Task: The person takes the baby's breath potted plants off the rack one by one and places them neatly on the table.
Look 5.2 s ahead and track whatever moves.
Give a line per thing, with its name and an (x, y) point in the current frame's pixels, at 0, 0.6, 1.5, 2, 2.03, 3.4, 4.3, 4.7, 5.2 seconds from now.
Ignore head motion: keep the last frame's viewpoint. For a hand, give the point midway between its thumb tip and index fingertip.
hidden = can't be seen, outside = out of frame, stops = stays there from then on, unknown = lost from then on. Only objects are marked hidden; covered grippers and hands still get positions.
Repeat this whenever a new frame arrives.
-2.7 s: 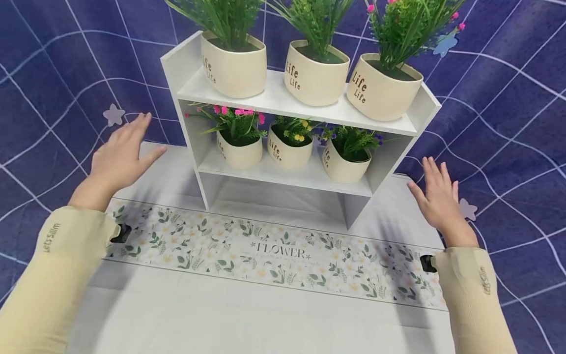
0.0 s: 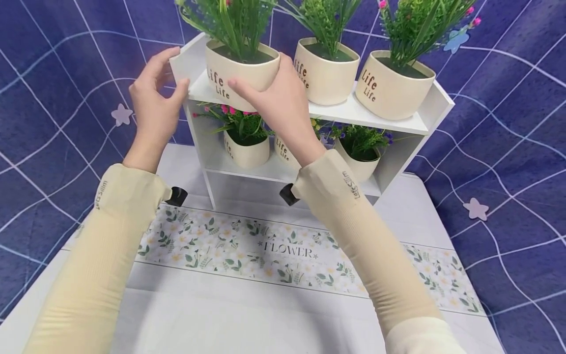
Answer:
pink baby's breath in cream pot: (241, 67) (248, 94) (243, 152) (240, 172) (241, 173) (241, 215) (241, 217) stops
right hand: (246, 66) (253, 94) (254, 153) (248, 176) (247, 177) (244, 215) (245, 218) stops

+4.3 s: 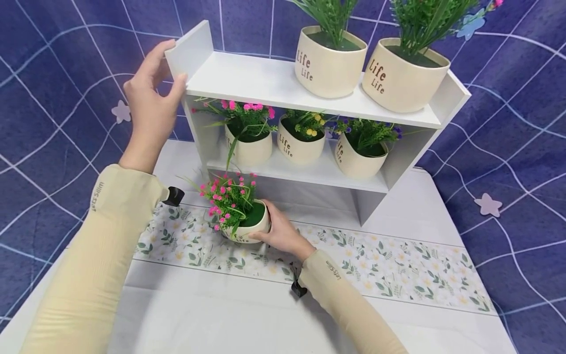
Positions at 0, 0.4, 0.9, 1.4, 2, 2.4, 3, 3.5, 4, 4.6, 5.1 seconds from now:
right hand: (247, 216) (248, 218) (248, 219) (245, 218) (247, 215) (257, 196) (282, 157) (336, 101) (346, 73) (331, 64) (338, 55)

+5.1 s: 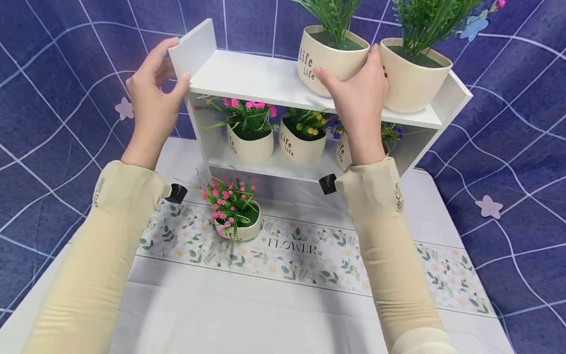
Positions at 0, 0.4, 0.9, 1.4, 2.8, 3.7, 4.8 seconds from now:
purple baby's breath in cream pot: (333, 55) (331, 56) (323, 60) (317, 65) (314, 102) (304, 143) (299, 177)
right hand: (340, 54) (336, 56) (324, 63) (319, 70) (322, 107) (316, 147) (309, 178)

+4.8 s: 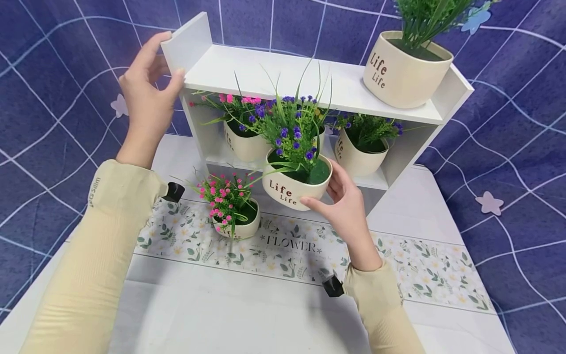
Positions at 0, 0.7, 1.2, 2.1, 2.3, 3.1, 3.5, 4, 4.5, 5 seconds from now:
purple baby's breath in cream pot: (297, 174) (295, 189) (290, 199) (285, 211) (284, 211) (284, 219) stops
right hand: (307, 176) (306, 192) (301, 202) (295, 212) (293, 213) (293, 220) (292, 220) (292, 219) (298, 212) (318, 185)

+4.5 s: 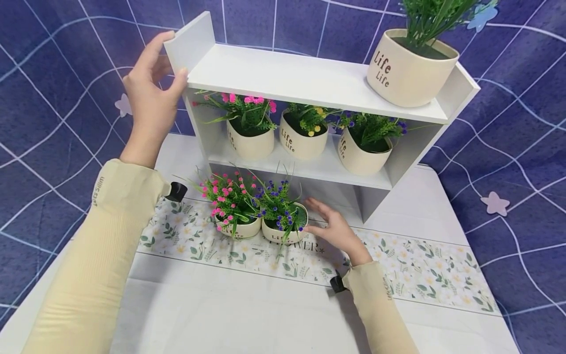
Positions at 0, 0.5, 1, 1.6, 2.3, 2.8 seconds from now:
right hand: (301, 212) (320, 184) (359, 154) (418, 106) (427, 82) (429, 72)

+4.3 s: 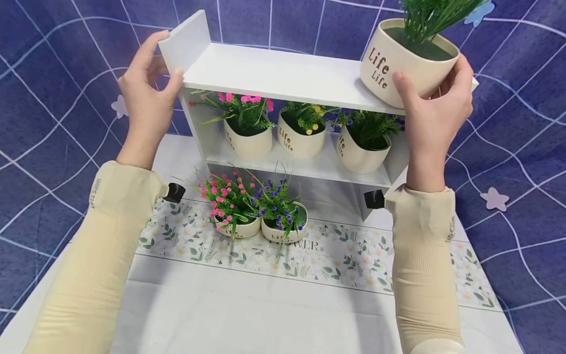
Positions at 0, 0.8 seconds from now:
pink baby's breath in cream pot: (411, 56) (416, 69)
right hand: (412, 61) (425, 80)

